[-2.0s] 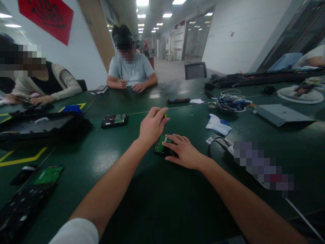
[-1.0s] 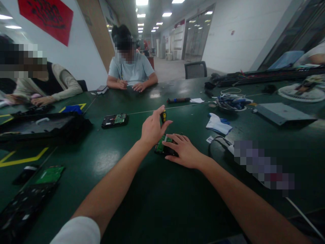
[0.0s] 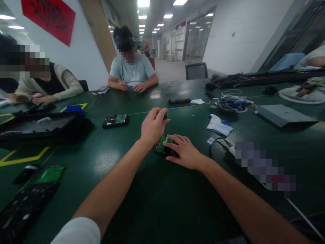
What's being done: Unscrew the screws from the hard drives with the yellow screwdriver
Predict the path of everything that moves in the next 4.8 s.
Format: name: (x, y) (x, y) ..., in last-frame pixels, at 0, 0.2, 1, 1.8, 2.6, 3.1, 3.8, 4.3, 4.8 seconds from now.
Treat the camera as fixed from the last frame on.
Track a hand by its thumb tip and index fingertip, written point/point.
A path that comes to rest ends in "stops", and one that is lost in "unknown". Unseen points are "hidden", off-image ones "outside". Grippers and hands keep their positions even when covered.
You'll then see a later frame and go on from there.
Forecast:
left hand: (167, 119)/(167, 111) (167, 120)/(168, 109) (170, 121)/(162, 111) (169, 119)/(166, 112) (174, 122)/(171, 118) (172, 124)/(170, 114) (166, 118)/(167, 111) (169, 118)/(167, 112) (170, 120)/(167, 111)

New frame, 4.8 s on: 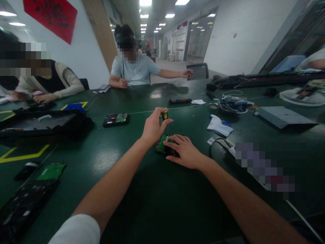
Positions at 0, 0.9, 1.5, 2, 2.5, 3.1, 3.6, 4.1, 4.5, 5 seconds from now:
left hand: (170, 120)/(168, 110) (161, 116)/(165, 108) (164, 117)/(168, 109) (169, 119)/(168, 111) (168, 119)/(164, 110) (169, 120)/(165, 111) (165, 118)/(169, 109) (166, 118)/(165, 111) (169, 120)/(164, 110) (165, 119)/(166, 108)

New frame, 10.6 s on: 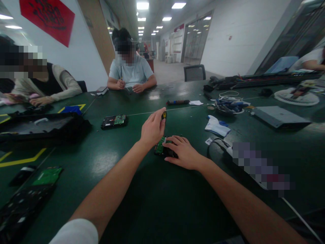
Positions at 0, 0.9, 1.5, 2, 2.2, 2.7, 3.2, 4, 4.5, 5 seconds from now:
left hand: (163, 120)/(166, 109) (166, 121)/(164, 112) stops

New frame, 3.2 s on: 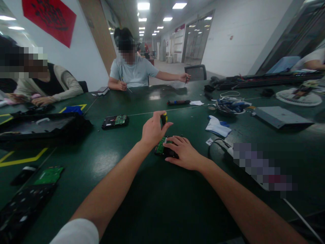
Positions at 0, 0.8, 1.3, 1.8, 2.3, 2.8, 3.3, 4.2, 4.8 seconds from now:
left hand: (170, 123)/(164, 113) (167, 121)/(166, 113) (170, 123)/(164, 113) (168, 122)/(166, 110) (161, 120)/(166, 109) (169, 122)/(168, 114) (168, 121)/(163, 113) stops

